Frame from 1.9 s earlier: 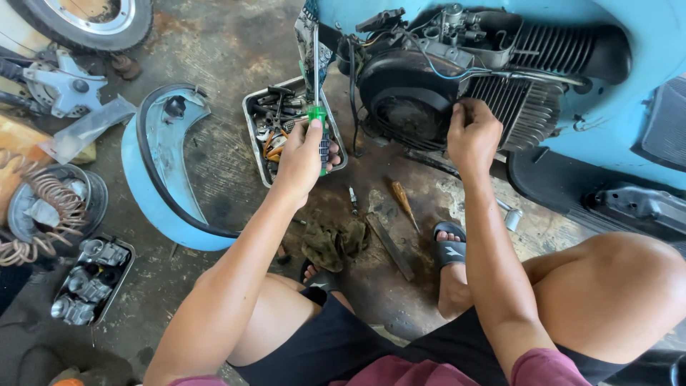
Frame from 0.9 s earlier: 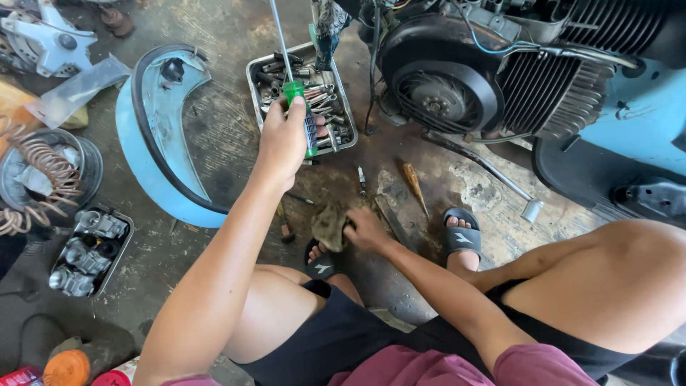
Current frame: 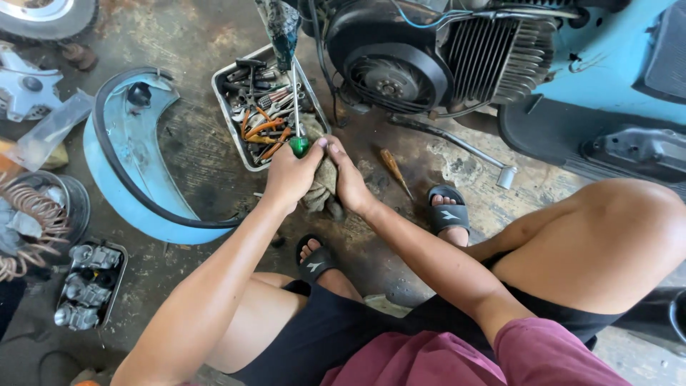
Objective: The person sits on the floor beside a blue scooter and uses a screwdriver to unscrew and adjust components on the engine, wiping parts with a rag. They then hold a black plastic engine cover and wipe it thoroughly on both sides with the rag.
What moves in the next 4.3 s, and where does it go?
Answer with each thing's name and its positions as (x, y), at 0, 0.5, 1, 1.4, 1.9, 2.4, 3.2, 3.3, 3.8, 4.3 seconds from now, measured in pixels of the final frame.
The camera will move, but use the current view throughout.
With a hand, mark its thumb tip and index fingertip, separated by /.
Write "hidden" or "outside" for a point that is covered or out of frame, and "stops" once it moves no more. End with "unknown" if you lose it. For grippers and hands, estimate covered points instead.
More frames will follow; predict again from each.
green-handled screwdriver: (298, 133) (308, 130) (327, 108) (303, 69) (395, 83) (375, 78) (379, 71) stops
dirty olive rag: (323, 178) (336, 167) (376, 133) (404, 135) (520, 88) (489, 23) (419, 9) (420, 7) outside (419, 7)
left hand: (325, 144)/(316, 161) (322, 131)/(321, 151) (348, 107)/(337, 124) (327, 68)/(322, 91) (448, 104)/(412, 108) (431, 77)/(404, 90) (426, 61)/(407, 74) (425, 60)/(406, 74) (423, 60)/(403, 74) (416, 62)/(399, 75)
right hand: (329, 147)/(313, 137) (329, 137)/(324, 123) (357, 129)/(355, 108) (387, 110)/(371, 112) (463, 82)/(449, 79) outside outside outside outside outside

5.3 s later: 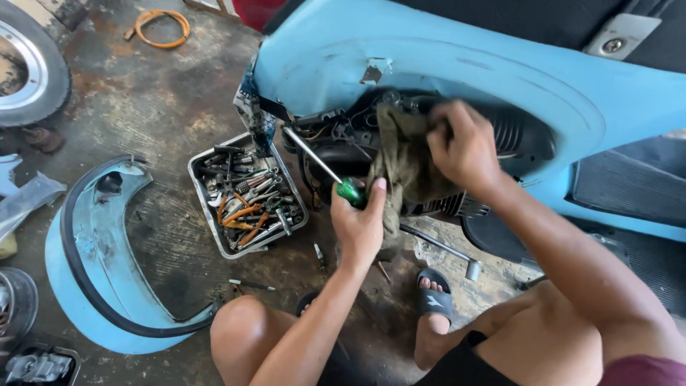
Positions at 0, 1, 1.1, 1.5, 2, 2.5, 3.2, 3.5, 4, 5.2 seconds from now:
green-handled screwdriver: (340, 182) (384, 211) (379, 211) (337, 198) (332, 198) (332, 193) (326, 189) (323, 187) (305, 188) (308, 185)
dirty olive rag: (404, 161) (462, 195) (462, 193) (443, 196) (432, 202) (433, 205) (436, 202) (432, 204) (428, 196) (417, 191)
left hand: (387, 186)/(369, 190) (421, 214)/(405, 220) (413, 214)/(402, 219) (374, 195)/(366, 200) (368, 195)/(361, 199) (369, 188)/(361, 193) (361, 184)/(356, 191) (360, 181)/(355, 188) (339, 180)/(336, 186) (339, 180)/(336, 185)
right hand: (437, 125)/(431, 121) (468, 166)/(470, 154) (470, 150)/(472, 135) (413, 137)/(407, 129) (405, 130)/(394, 121) (397, 143)/(398, 138) (415, 138)/(400, 130) (410, 142)/(404, 135) (406, 137)/(381, 121) (378, 133)/(392, 143)

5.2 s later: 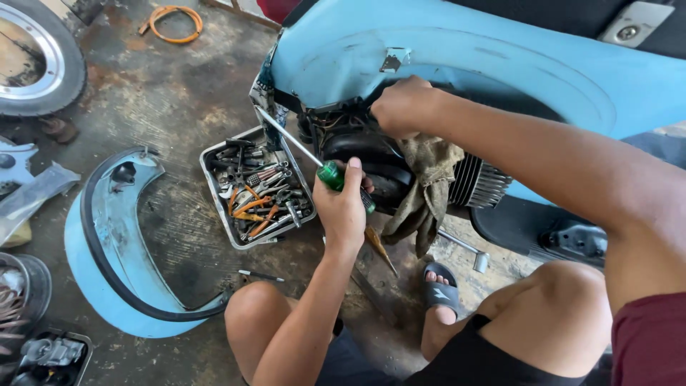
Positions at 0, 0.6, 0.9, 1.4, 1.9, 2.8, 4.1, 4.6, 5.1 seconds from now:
dirty olive rag: (427, 177) (449, 177) (452, 183) (446, 176) (443, 174) (455, 166) (454, 165) (450, 170) (440, 204)
left hand: (353, 161)/(350, 167) (347, 165)/(343, 173) (350, 164)/(346, 173) (357, 162)/(352, 169) (355, 166)/(351, 172) (356, 168)/(353, 172) (357, 169)/(353, 173) (355, 170)/(350, 174) (363, 173)/(358, 179)
right hand: (389, 119)/(402, 130) (456, 118)/(432, 108) (444, 120)/(432, 109) (424, 113)/(402, 110) (415, 121)/(412, 101) (437, 112)/(420, 100) (459, 108)/(414, 113) (437, 115)/(413, 105) (464, 203)/(447, 196)

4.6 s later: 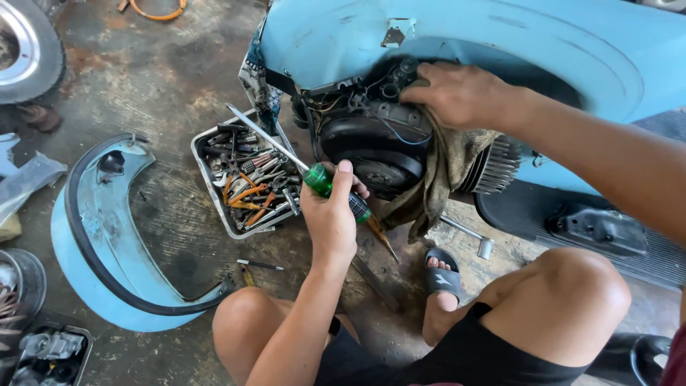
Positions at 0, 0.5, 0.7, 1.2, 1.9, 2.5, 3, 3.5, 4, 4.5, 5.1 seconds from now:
green-handled screwdriver: (309, 170) (317, 176) (337, 181) (383, 188) (380, 183) (380, 175) (369, 175) (360, 179) (355, 179) (345, 182) (342, 181)
dirty olive rag: (448, 161) (437, 199) (436, 202) (448, 193) (453, 188) (475, 160) (448, 148) (437, 148) (439, 144) (448, 142) (441, 146)
left hand: (345, 168)/(339, 172) (354, 169)/(349, 176) (369, 176)/(367, 183) (421, 198)/(409, 190) (415, 191)/(403, 187) (417, 182)/(403, 180) (402, 176)/(392, 185) (392, 178)/(383, 188) (390, 182)/(381, 180) (383, 185)/(375, 181) (380, 184)/(372, 182)
right hand: (433, 100)/(407, 90) (463, 198)/(445, 191) (463, 202)/(446, 200) (471, 208)/(453, 163) (462, 205)/(471, 180) (493, 149)/(478, 142) (439, 82)/(452, 68) (420, 75)/(415, 58) (432, 65)/(437, 46) (459, 73)/(461, 60) (415, 70)/(423, 41)

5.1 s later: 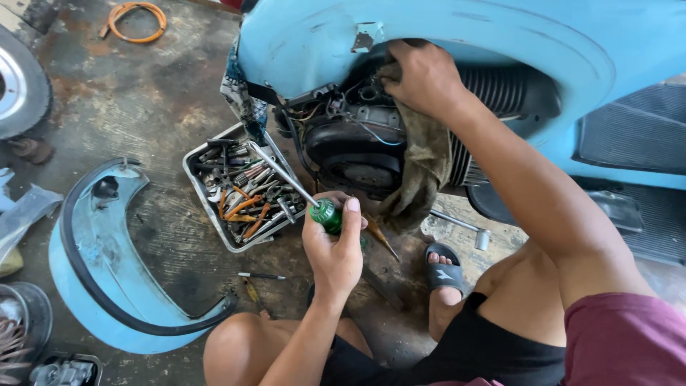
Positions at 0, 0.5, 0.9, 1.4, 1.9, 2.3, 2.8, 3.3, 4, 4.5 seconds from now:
green-handled screwdriver: (317, 206) (316, 212) (322, 215) (375, 224) (369, 170) (362, 163) (360, 161) stops
dirty olive rag: (423, 153) (425, 144) (425, 164) (445, 234) (420, 148) (413, 138) (415, 140) (414, 148) stops
left hand: (355, 206)/(347, 203) (354, 212)/(346, 208) (355, 213)/(354, 217) (398, 230)/(400, 242) (408, 178)/(393, 181) (401, 168)/(389, 173) (399, 164)/(385, 171) stops
right hand: (390, 79)/(394, 51) (400, 76)/(412, 50) (426, 118)/(443, 114) (439, 185)/(444, 181) (415, 74)/(423, 67) (406, 71)/(414, 63) (404, 81)/(407, 71) (399, 92)/(401, 78) (405, 86)/(399, 66) (393, 79)/(394, 74)

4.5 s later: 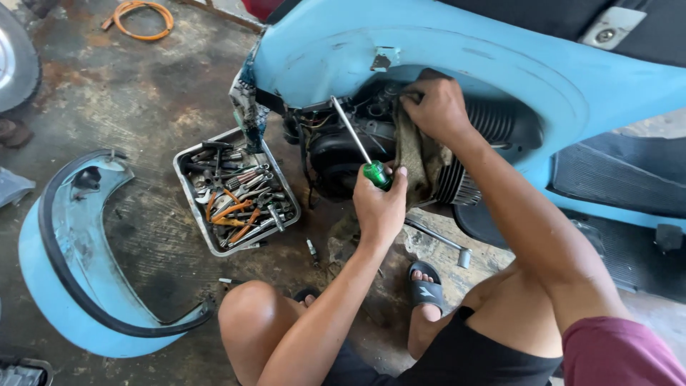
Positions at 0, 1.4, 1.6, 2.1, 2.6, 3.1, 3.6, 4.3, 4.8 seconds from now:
green-handled screwdriver: (370, 164) (366, 169) (369, 171) (366, 213) (371, 217) (364, 205) (371, 211) (365, 218) (361, 220)
dirty olive rag: (416, 159) (413, 157) (412, 160) (418, 228) (422, 245) (406, 232) (409, 239) (416, 235) (408, 237)
left hand: (403, 172)/(390, 175) (400, 176)/(387, 181) (399, 176)/(387, 181) (401, 226)/(393, 227) (403, 231)/(393, 231) (394, 218)/(386, 219) (397, 224)/(392, 222) (402, 220)/(385, 226) (399, 221)/(380, 229)
right hand: (402, 100)/(403, 95) (406, 96)/(419, 90) (408, 92)/(420, 94) (449, 223)/(450, 226) (432, 256)/(420, 210) (419, 255)/(410, 223) (426, 252)/(413, 227) (432, 250)/(417, 221) (426, 258)/(411, 214)

